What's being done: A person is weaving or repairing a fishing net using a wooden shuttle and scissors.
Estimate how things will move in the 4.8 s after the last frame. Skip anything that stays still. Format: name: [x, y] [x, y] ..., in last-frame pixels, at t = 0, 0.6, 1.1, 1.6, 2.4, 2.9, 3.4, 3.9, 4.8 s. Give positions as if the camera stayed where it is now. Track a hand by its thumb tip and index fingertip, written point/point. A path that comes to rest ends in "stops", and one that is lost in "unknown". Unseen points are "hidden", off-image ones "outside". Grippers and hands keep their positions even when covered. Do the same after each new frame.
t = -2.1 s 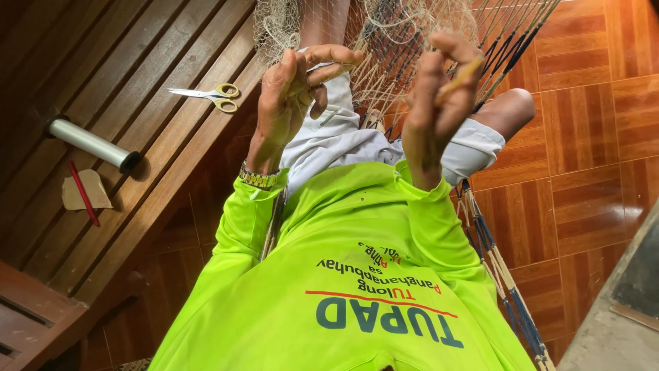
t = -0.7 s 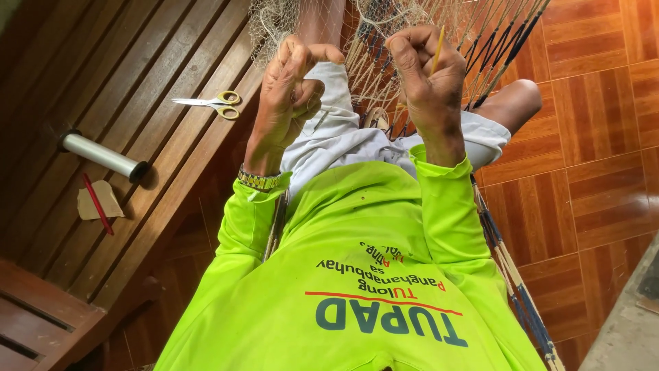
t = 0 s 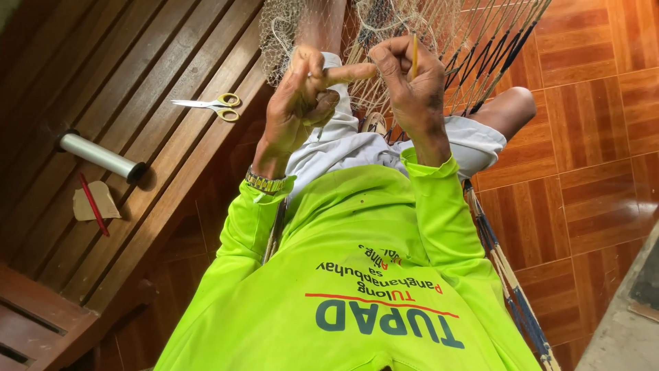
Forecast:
yellow wooden netting shuttle: [414, 60] [417, 68] [375, 131] [436, 111] [433, 53] [439, 50] [423, 58] [433, 48] [435, 26]
white mesh fishing net: [335, 33] [331, 34] [331, 33] [333, 34] [331, 37] [327, 38] [323, 34] stops
left hand: [307, 62]/[314, 76] [306, 64]/[311, 76] [305, 66]/[315, 73] [295, 69]/[305, 91] [319, 93]/[292, 105] [295, 81]/[288, 99] [290, 78]/[291, 94] [293, 82]/[315, 86] [297, 83]/[334, 76]
right hand: [376, 51]/[376, 56] [387, 55]/[393, 37] [348, 139]/[349, 126] [394, 103]/[386, 110] [391, 42]/[365, 47] [396, 43]/[379, 40] [380, 54]/[365, 52] [388, 41]/[371, 43] [393, 7]/[374, 40]

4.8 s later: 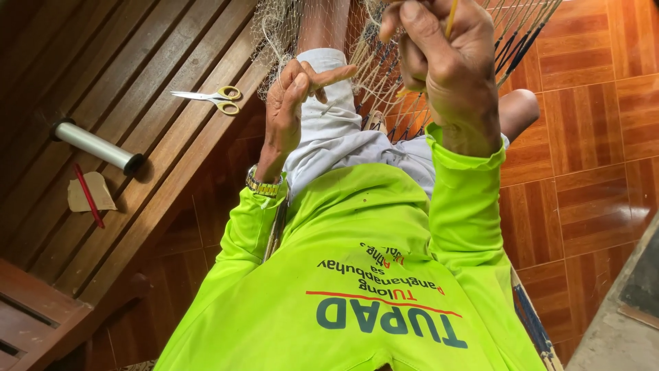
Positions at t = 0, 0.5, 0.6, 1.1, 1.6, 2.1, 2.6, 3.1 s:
yellow wooden netting shuttle: [450, 23] [435, 17] [430, 16] [396, 58] [408, 51] [404, 53] [401, 55] [396, 55]
white mesh fishing net: [329, 31] [331, 32] [333, 33] [330, 30] [342, 26] stops
left hand: [304, 77]/[341, 72] [310, 78]/[307, 96] [311, 79]/[306, 97] [297, 68]/[317, 72] [319, 67]/[330, 46] [311, 55]/[307, 59] [324, 54]/[323, 67] [323, 50]/[319, 65]
right hand: [408, 2]/[387, 35] outside/[421, 60] outside/[426, 55] [363, 47]/[362, 42] [382, 43]/[384, 53] [384, 41]/[387, 50] [379, 41]/[382, 49] [374, 43]/[380, 50]

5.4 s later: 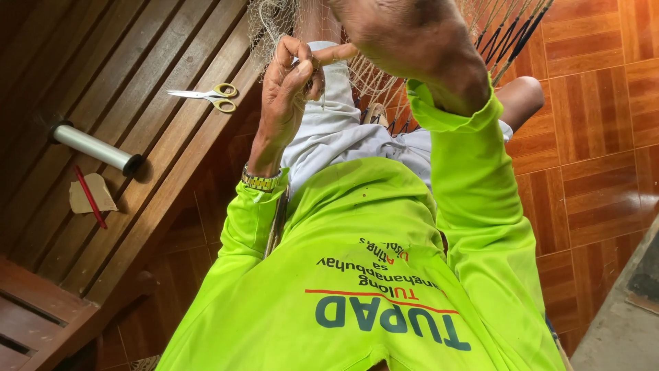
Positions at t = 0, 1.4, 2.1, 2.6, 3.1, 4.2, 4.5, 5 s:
yellow wooden netting shuttle: hidden [255, 81] [343, 54] [361, 71] [345, 65] [325, 70] [336, 147] [362, 128]
white mesh fishing net: [314, 26] [352, 12] [319, 18] [326, 21] stops
left hand: [310, 64]/[299, 70] [311, 64]/[314, 63] [309, 54]/[305, 62] [308, 55]/[300, 68] [309, 55]/[299, 68] [316, 67]/[312, 78] [320, 64]/[309, 77] [308, 60]/[300, 70]
right hand: [369, 7]/[354, 17] [267, 85]/[257, 96] [370, 48]/[362, 65] [373, 78]/[368, 66] [359, 64]/[355, 58] [330, 77]/[329, 59] [339, 184]/[335, 158] [329, 133]/[316, 110]

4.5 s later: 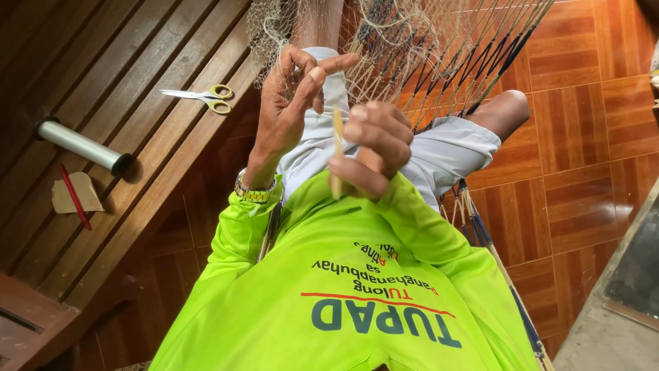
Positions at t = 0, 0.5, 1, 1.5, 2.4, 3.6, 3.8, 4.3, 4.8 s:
yellow wooden netting shuttle: [337, 150] [360, 133] [320, 212] [282, 219] [274, 203] [351, 73] [356, 69] [333, 184] [373, 141]
white mesh fishing net: [335, 29] [330, 30] [333, 29] [336, 27] [341, 27] [319, 28] [317, 30] [329, 27] [330, 17]
left hand: [321, 68]/[309, 81] [309, 64]/[300, 73] [304, 61]/[294, 71] [311, 64]/[302, 71] [313, 64]/[305, 72] [298, 65]/[290, 74] [300, 65]/[292, 75] [302, 58]/[293, 64] [286, 47]/[283, 55]
right hand: [339, 188]/[336, 162] [328, 137]/[314, 114] [296, 193]/[272, 179] [261, 190]/[232, 177] [272, 176]/[232, 170] [382, 81]/[353, 46] [386, 78]/[370, 68] [338, 190]/[314, 189] [329, 139]/[355, 86]

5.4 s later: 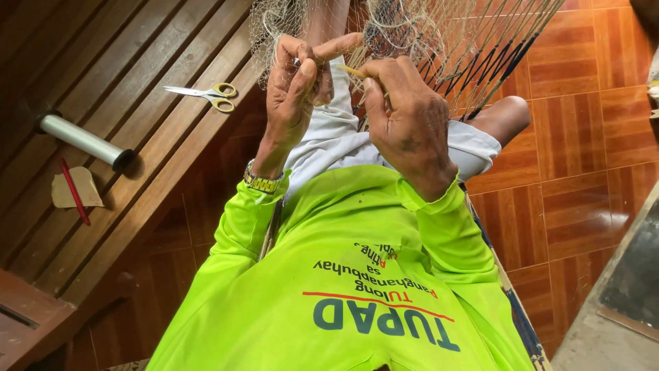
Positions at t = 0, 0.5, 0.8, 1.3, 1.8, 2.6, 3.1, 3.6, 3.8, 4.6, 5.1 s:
yellow wooden netting shuttle: [354, 71] [352, 74] [354, 91] [404, 60] [425, 105] [512, 62] [467, 10] [478, 39] [370, 66] [335, 68] [325, 81]
left hand: [310, 62]/[304, 69] [317, 68]/[312, 72] [332, 77]/[327, 80] [331, 74]/[319, 78] [324, 81]/[308, 74] [330, 69]/[307, 71] [334, 69]/[309, 72] [309, 62]/[307, 72] [312, 62]/[310, 72] [307, 61]/[308, 69] [309, 73]/[315, 82]
right hand: [371, 81]/[364, 75] [362, 81]/[358, 74] [347, 90]/[358, 72] [421, 63]/[419, 51] [394, 112]/[388, 111] [462, 34]/outside outside/[463, 47] [486, 47]/[461, 46] [387, 68]/[369, 51] [354, 56]/[348, 55] [306, 84]/[303, 72]

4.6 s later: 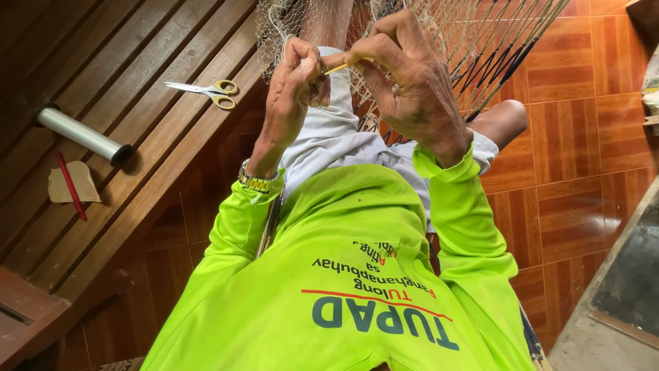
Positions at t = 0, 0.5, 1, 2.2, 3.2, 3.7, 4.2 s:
yellow wooden netting shuttle: [339, 68] [329, 81] hidden [358, 65] [449, 81] [435, 91] [536, 93]
left hand: [311, 61]/[311, 69] [313, 73]/[319, 81] [311, 62]/[308, 72] [335, 78]/[312, 67] [312, 58]/[303, 68] [311, 57]/[311, 66] [315, 71]/[303, 64]
right hand: [359, 57]/[352, 55] [309, 83]/[307, 71] [299, 200]/[288, 195] [372, 64]/[369, 61] [457, 69]/[410, 31] [426, 95]/[407, 86] [494, 100]/[474, 90]

